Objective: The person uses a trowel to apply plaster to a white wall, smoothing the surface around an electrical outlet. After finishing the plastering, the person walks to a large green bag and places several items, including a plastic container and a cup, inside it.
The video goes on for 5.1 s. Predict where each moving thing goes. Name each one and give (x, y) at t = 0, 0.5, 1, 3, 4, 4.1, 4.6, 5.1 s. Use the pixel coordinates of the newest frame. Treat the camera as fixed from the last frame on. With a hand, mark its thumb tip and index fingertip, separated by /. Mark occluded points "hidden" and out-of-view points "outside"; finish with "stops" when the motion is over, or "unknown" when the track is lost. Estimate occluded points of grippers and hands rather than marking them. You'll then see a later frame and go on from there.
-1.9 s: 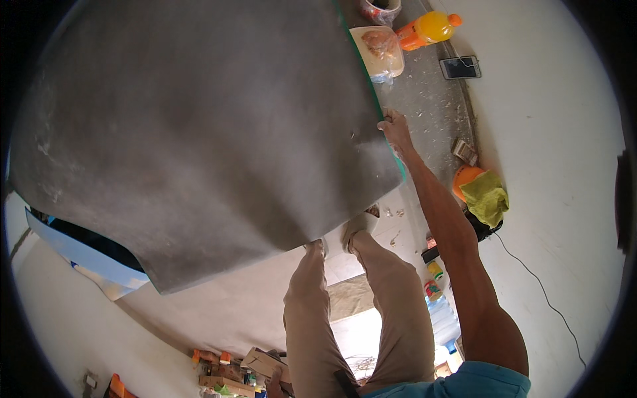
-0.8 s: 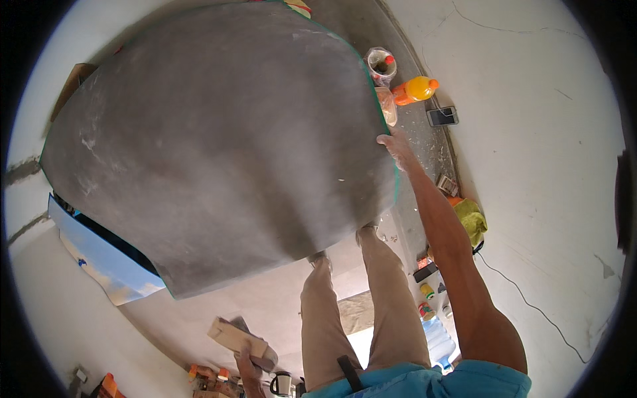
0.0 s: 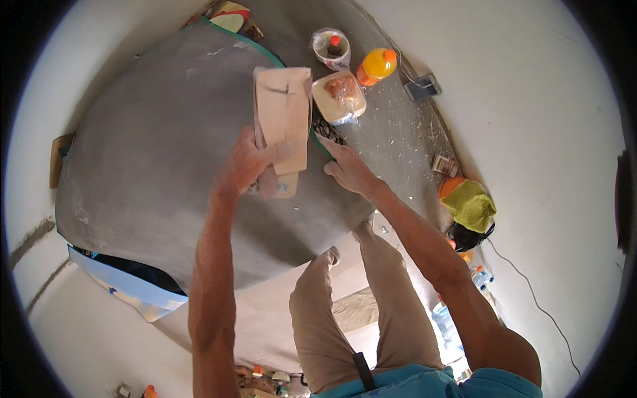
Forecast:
large gray mat with green trim: (189, 159) (193, 155) (192, 157) (231, 166) (228, 167) (228, 167) (233, 166) (241, 167)
bundle of sanding block, sandpaper and trowel: (282, 124) (318, 110) (250, 135) (240, 225) stops
crumpled gray-brown plastic bag: (326, 131) (326, 131) (326, 131) (300, 143) (293, 154) (291, 156) (280, 167) (281, 159)
left hand: (289, 148)/(282, 131) (314, 131)/(304, 111) (281, 167)/(268, 144) (260, 228)/(259, 197) (268, 227)/(252, 199) (267, 228)/(253, 200) (267, 226)/(252, 201) (276, 227)/(263, 197)
right hand: (331, 169)/(318, 134) (331, 170)/(319, 144) (363, 138)/(367, 120) (312, 160)/(306, 154) (294, 166)/(287, 145) (292, 168)/(285, 149) (279, 184)/(271, 166) (282, 189)/(281, 170)

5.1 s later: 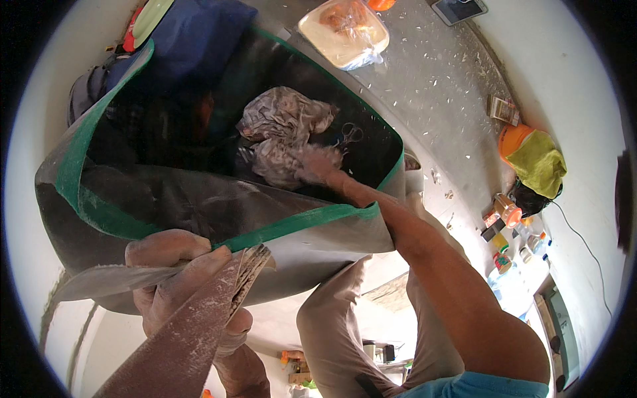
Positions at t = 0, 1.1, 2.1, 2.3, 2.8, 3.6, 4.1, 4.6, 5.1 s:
large gray mat with green trim: (159, 209) (183, 212) (179, 208) (174, 215) (177, 208) (191, 203) (148, 206) (147, 198) (146, 190)
bundle of sanding block, sandpaper and trowel: (189, 328) (175, 324) (177, 311) (174, 319) (176, 307) (182, 307) (198, 315) (208, 311) (204, 306)
crumpled gray-brown plastic bag: (286, 134) (281, 140) (286, 140) (286, 138) (278, 150) (283, 142) stops
plastic food container with beige lid: (343, 32) (343, 32) (343, 32) (343, 32) (343, 32) (343, 32) (338, 35) (336, 32) (330, 31)
left hand: (263, 307)/(223, 254) (222, 307)/(190, 262) (222, 274)/(191, 237) (204, 292)/(179, 262) (177, 283)/(175, 242) (231, 277)/(203, 246) (278, 283)/(240, 251) (269, 274)/(234, 245) (265, 275)/(228, 242)
right hand: (297, 173)/(290, 148) (300, 191)/(299, 185) (335, 150)/(335, 143) (322, 114)/(328, 98) (289, 160)/(285, 138) (365, 131)/(365, 120) (369, 46)/(381, 34) (366, 33)/(370, 38) (359, 28)/(358, 34)

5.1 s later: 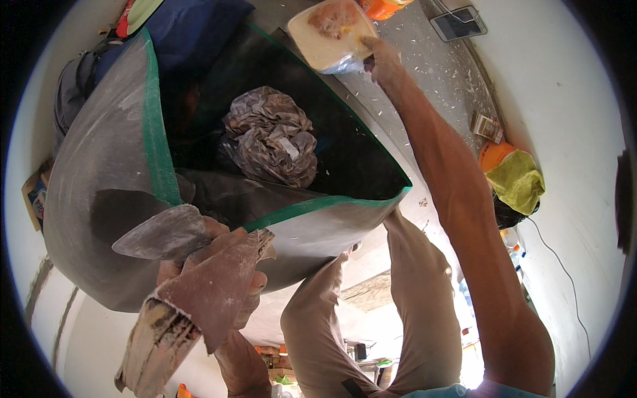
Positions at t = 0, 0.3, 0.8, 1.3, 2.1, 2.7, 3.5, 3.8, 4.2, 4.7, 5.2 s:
large gray mat with green trim: (134, 184) (136, 183) (126, 176) (126, 192) (130, 201) (129, 194) (134, 195) (136, 195) (129, 195) (130, 197) (132, 192)
bundle of sanding block, sandpaper and trowel: (189, 303) (199, 300) (201, 296) (205, 318) (236, 336) (224, 318) (231, 316) (235, 317) (228, 315) (230, 312) (216, 236)
plastic food container with beige lid: (331, 36) (336, 59) (400, 132) (412, 120) (287, 94) (266, 94) stops
red and white cup holding a small bottle: hidden outside outside outside outside outside outside outside (267, 66) (259, 78) (254, 70)
left hand: (249, 275)/(214, 240) (247, 275)/(209, 239) (249, 277)/(211, 240) (248, 294)/(201, 252) (274, 288)/(224, 260) (255, 267)/(240, 246) (260, 265)/(242, 241) (270, 277)/(220, 239) (262, 259)/(245, 239) (261, 260)/(232, 236) (255, 234)/(238, 216)
right hand: (359, 34)/(357, 39) (375, 78)/(356, 75) (408, 182)/(401, 169) (428, 154)/(413, 145) (311, 100)/(324, 89) (326, 90)/(332, 77) outside (326, 3)/(328, 1) (291, 80)/(291, 76) (276, 93)/(278, 87) (363, 62)/(352, 35)

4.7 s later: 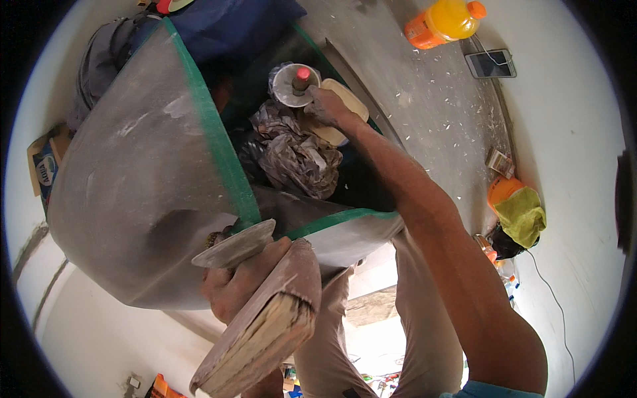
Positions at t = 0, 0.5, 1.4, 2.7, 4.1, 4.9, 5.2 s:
large gray mat with green trim: (164, 184) (166, 179) (167, 188) (131, 203) (151, 172) (74, 226) (73, 191)
bundle of sanding block, sandpaper and trowel: (259, 313) (253, 237) (274, 192) (317, 182) (211, 254) (170, 276) (100, 246)
orange soda bottle: (443, 23) (443, 23) (440, 28) outside stops
left hand: (296, 265)/(270, 239) (294, 240)/(277, 220) (309, 222)/(276, 185) (341, 227)/(324, 183) (213, 254)/(216, 240) (158, 283)/(164, 247) (88, 251)/(101, 213)
right hand: (308, 103)/(309, 97) (403, 90)/(398, 63) (446, 22)/(449, 11) (373, 187)/(361, 178) (401, 131)/(402, 126) unknown

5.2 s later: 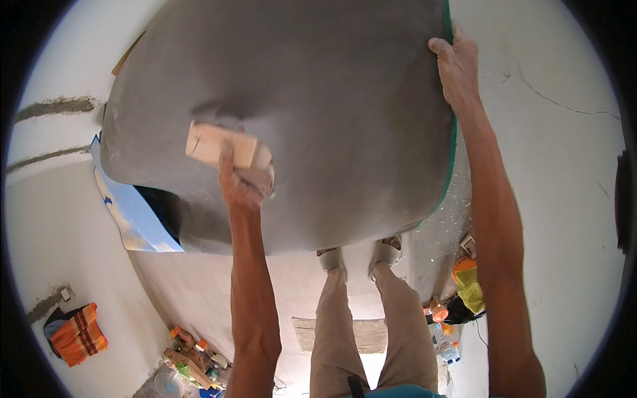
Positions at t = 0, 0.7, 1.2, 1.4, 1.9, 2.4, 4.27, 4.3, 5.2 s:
large gray mat with green trim: (284, 114) (284, 113) (285, 120) (287, 124) (285, 132) (304, 138) (293, 149) (293, 149) (268, 115)
bundle of sanding block, sandpaper and trowel: (229, 152) (267, 247) (297, 257) (293, 253) (284, 261) (291, 255) (281, 232) (281, 232) (279, 250)
left hand: (227, 149)/(240, 135) (267, 244)/(276, 238) (291, 254)/(301, 249) (285, 251)/(296, 244) (280, 257)/(290, 251) (284, 253)/(294, 247) (274, 228)/(283, 221) (274, 228)/(283, 221) (275, 246)/(283, 241)
right hand: (434, 42)/(436, 28) (434, 55)/(444, 40) (440, 64)/(446, 49) (450, 65)/(455, 56) (456, 60)/(463, 55) (468, 44)/(474, 31) (373, 177)/(367, 151) (369, 181)/(363, 156) (428, 223)/(428, 220)

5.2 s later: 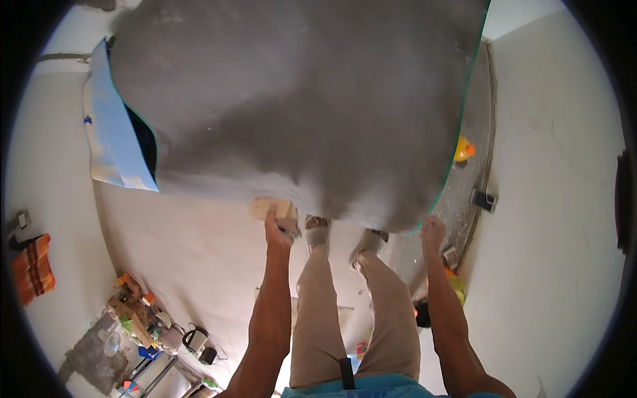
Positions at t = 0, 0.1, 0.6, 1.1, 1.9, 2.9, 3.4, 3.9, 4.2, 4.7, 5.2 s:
large gray mat with green trim: (299, 99) (299, 99) (299, 99) (299, 99) (299, 99) (299, 99) (299, 99) (253, 68) (252, 61) (235, 67) (242, 68)
bundle of sanding block, sandpaper and trowel: (274, 211) (264, 227) (244, 339) (215, 312) (225, 340) (166, 322) (129, 216) (133, 107) (131, 105) (118, 118) (113, 108)
left hand: (271, 206)/(279, 203) (262, 221)/(271, 217) (245, 337)/(249, 332) (218, 313)/(223, 310) (229, 344)/(231, 343) (166, 308)/(173, 310) (129, 210)/(137, 208) (133, 105)/(140, 104) (130, 101)/(138, 100) (114, 112)/(123, 112) (107, 102)/(117, 102)
right hand: (424, 222)/(424, 219) (415, 227)/(411, 227) (420, 245)/(417, 236) (424, 284)/(425, 280) (273, 150)/(279, 113) (178, 30)/(193, 3) (191, 31)/(194, 4) (185, 35)/(189, 7) (180, 35)/(185, 5) outside outside

